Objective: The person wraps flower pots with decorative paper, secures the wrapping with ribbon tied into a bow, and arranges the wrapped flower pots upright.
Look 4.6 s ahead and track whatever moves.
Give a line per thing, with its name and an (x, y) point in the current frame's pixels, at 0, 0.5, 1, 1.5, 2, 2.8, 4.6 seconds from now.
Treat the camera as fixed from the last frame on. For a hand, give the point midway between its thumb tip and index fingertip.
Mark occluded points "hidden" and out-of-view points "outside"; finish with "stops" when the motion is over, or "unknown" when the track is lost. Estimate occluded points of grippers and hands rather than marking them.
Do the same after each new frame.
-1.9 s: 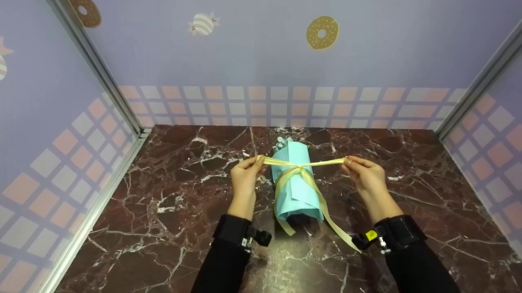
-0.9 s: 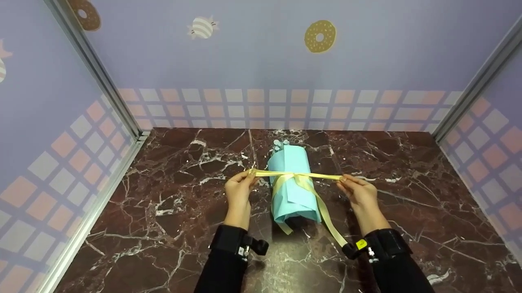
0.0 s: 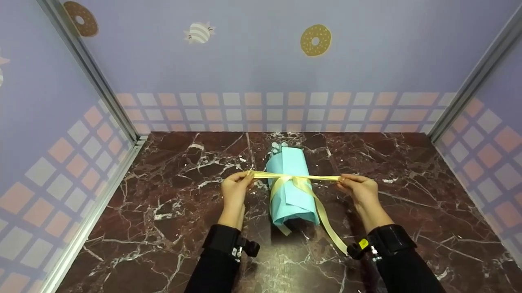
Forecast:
flower pot wrapped in teal paper: (291, 186) (291, 186) (291, 186) (294, 185) (294, 184) (290, 175) (294, 160)
left hand: (251, 170) (253, 166) (256, 172) (276, 182) (279, 180) (290, 177) (287, 167)
right hand: (338, 174) (340, 171) (329, 178) (313, 181) (304, 171) (299, 174) unknown

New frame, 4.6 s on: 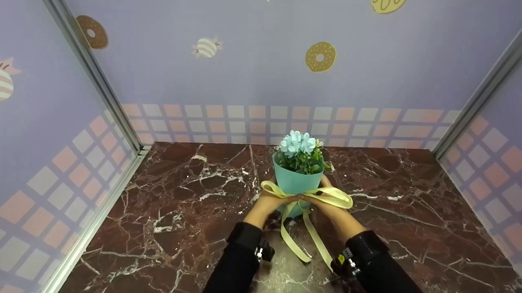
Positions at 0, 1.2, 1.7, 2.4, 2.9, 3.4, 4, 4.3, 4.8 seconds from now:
yellow satin ribbon: (300, 195) (296, 201) (295, 202) (293, 198) (294, 194) (294, 187) stops
left hand: (290, 181) (282, 194) (285, 194) (285, 185) (287, 184) (286, 177) (274, 176) (268, 174) (258, 173)

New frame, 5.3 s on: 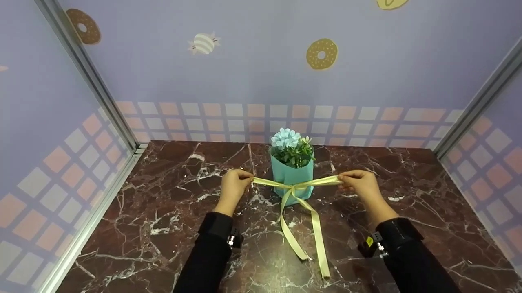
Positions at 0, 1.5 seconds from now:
left hand: (251, 174) (244, 183)
right hand: (335, 173) (324, 197)

